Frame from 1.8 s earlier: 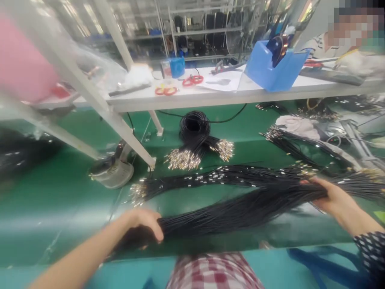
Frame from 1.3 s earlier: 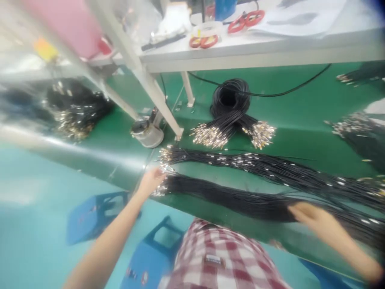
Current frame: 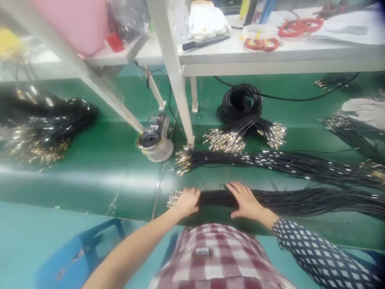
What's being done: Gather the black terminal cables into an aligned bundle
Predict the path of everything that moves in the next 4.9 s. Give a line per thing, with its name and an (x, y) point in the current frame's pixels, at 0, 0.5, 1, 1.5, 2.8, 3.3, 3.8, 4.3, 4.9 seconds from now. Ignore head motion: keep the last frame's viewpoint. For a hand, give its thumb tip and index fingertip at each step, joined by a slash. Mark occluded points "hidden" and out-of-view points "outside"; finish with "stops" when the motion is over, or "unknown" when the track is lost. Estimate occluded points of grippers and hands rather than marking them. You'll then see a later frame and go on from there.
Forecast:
large bundle of black terminal cables: (283, 201) (295, 198) (299, 196) (293, 198) stops
small bunch of black terminal cables: hidden hidden hidden hidden (216, 212) (219, 222) (213, 235) (212, 242) (203, 248)
left hand: (197, 208)/(199, 195) (190, 187)/(191, 181) (189, 190)/(190, 190) (209, 201)/(212, 199) (206, 212)/(206, 212) (210, 220)/(208, 222) (204, 224)/(206, 221) (200, 222)/(212, 228) (180, 228)/(195, 239)
right hand: (230, 210)/(224, 185) (243, 186)/(239, 182) (257, 194)/(257, 187) (266, 219)/(262, 215) (231, 220)/(232, 222) (231, 233)/(229, 228) (220, 236)/(222, 241) (220, 237)/(226, 248) (204, 207)/(207, 207)

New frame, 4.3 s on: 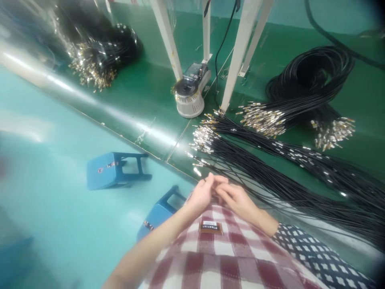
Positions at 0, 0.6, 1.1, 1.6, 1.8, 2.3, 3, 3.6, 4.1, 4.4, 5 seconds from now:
small bunch of black terminal cables: (214, 191) (203, 192) (206, 190) (211, 192) (210, 191) (204, 198) (210, 188) (213, 188) (210, 189) (210, 191) (198, 194)
left hand: (210, 172)/(218, 182) (189, 171)/(198, 184) (204, 164)/(207, 164) (210, 168)/(218, 169) (209, 168)/(217, 171) (190, 175)/(196, 186) (210, 159)/(213, 158) (222, 166)/(222, 166) (213, 164)/(218, 168) (210, 165)/(217, 169) (175, 172)/(178, 190)
right hand: (222, 192)/(223, 202) (212, 169)/(215, 170) (225, 188)/(229, 191) (226, 193)/(230, 195) (216, 181)/(218, 185) (215, 175)/(217, 175) (235, 193)/(239, 198) (240, 198)/(243, 201) (229, 191)/(231, 198) (230, 195)/(231, 201) (218, 170)/(219, 171)

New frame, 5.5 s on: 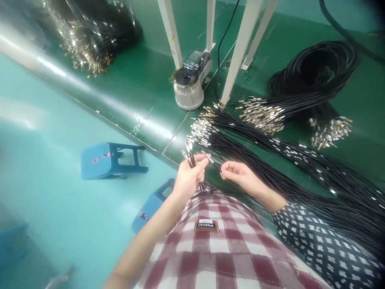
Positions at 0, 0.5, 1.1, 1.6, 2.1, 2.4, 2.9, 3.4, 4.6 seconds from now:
small bunch of black terminal cables: (202, 186) (200, 182) (198, 180) (191, 185) (188, 184) (197, 181) (196, 177) (194, 181) (200, 179)
left hand: (210, 159)/(208, 159) (207, 157)/(201, 160) (204, 152)/(203, 152) (186, 157)/(192, 169) (181, 156)/(183, 164) (209, 158)/(205, 160) (204, 155)/(198, 159) (192, 152)/(198, 162) (212, 155)/(207, 158)
right hand: (221, 172)/(223, 175) (211, 166)/(210, 169) (218, 168)/(216, 176) (206, 167)/(206, 177) (208, 164)/(211, 165) (212, 171)/(216, 173) (228, 180)/(228, 173) (203, 169)/(203, 180) (215, 171)/(216, 169)

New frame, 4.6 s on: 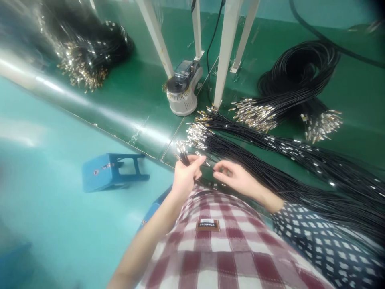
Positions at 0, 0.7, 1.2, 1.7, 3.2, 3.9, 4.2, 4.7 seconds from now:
small bunch of black terminal cables: (196, 183) (189, 181) (187, 186) (190, 185) (190, 186) (192, 185) stops
left hand: (206, 158)/(203, 162) (192, 154)/(194, 155) (179, 161)/(183, 177) (196, 159)/(196, 160) (193, 158)/(195, 161) (193, 159)/(197, 163) (195, 159)/(197, 163) (198, 163)/(200, 165)
right hand: (211, 173)/(213, 172) (205, 169)/(205, 177) (204, 166)/(205, 165) (211, 172)/(214, 176) (209, 175)/(206, 173) (197, 167)/(199, 174) (201, 169)/(200, 177) (202, 168)/(204, 180)

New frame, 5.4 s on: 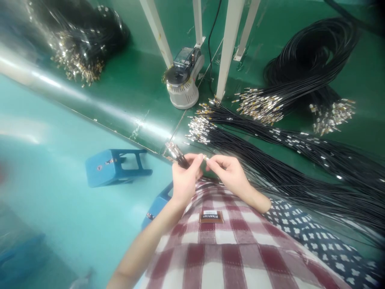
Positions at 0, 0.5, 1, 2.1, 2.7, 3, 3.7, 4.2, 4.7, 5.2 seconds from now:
left hand: (202, 156)/(203, 161) (201, 152)/(204, 150) (193, 153)/(201, 159) (205, 157)/(210, 167) (205, 158)/(209, 168) (207, 159)/(211, 169) (206, 161)/(214, 170) (211, 163)/(209, 172) (211, 156)/(213, 159) (215, 159)/(210, 171)
right hand: (206, 161)/(208, 173) (209, 161)/(207, 169) (210, 152)/(209, 157) (199, 142)/(207, 155) (202, 142)/(206, 155) (201, 142)/(206, 153) (202, 149)/(206, 160) (207, 157)/(207, 162) (224, 153)/(221, 165) (225, 166)/(224, 180)

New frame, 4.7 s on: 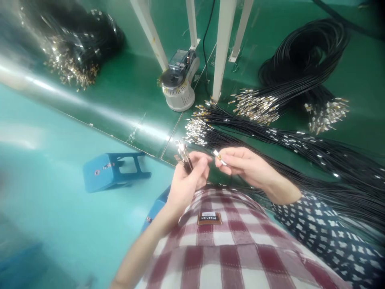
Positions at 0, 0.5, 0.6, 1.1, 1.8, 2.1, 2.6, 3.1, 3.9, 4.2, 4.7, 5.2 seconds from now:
small bunch of black terminal cables: (197, 185) (200, 182) (200, 182) (201, 184) (201, 183) (201, 184) (195, 180) (185, 179) (192, 177) (192, 178) (189, 175) (189, 174)
left hand: (207, 160)/(210, 163) (211, 163)/(206, 175) (212, 164)/(206, 175) (212, 167)/(206, 179) (211, 164)/(209, 178) (213, 166)/(208, 180) (198, 152)/(202, 154) (172, 154)/(177, 173) (195, 146)/(198, 146) (199, 147)/(200, 152) (192, 145)/(197, 151) (185, 149)/(189, 167)
right hand: (220, 157)/(218, 169) (222, 170)/(221, 184) (220, 173)/(218, 182) (217, 172)/(218, 181) (218, 171)/(218, 182) (218, 172)/(218, 184) (214, 169)/(213, 179) (213, 158)/(215, 159) (226, 172)/(228, 176) (223, 177)/(224, 177) (229, 187)/(227, 182) (213, 151)/(213, 150)

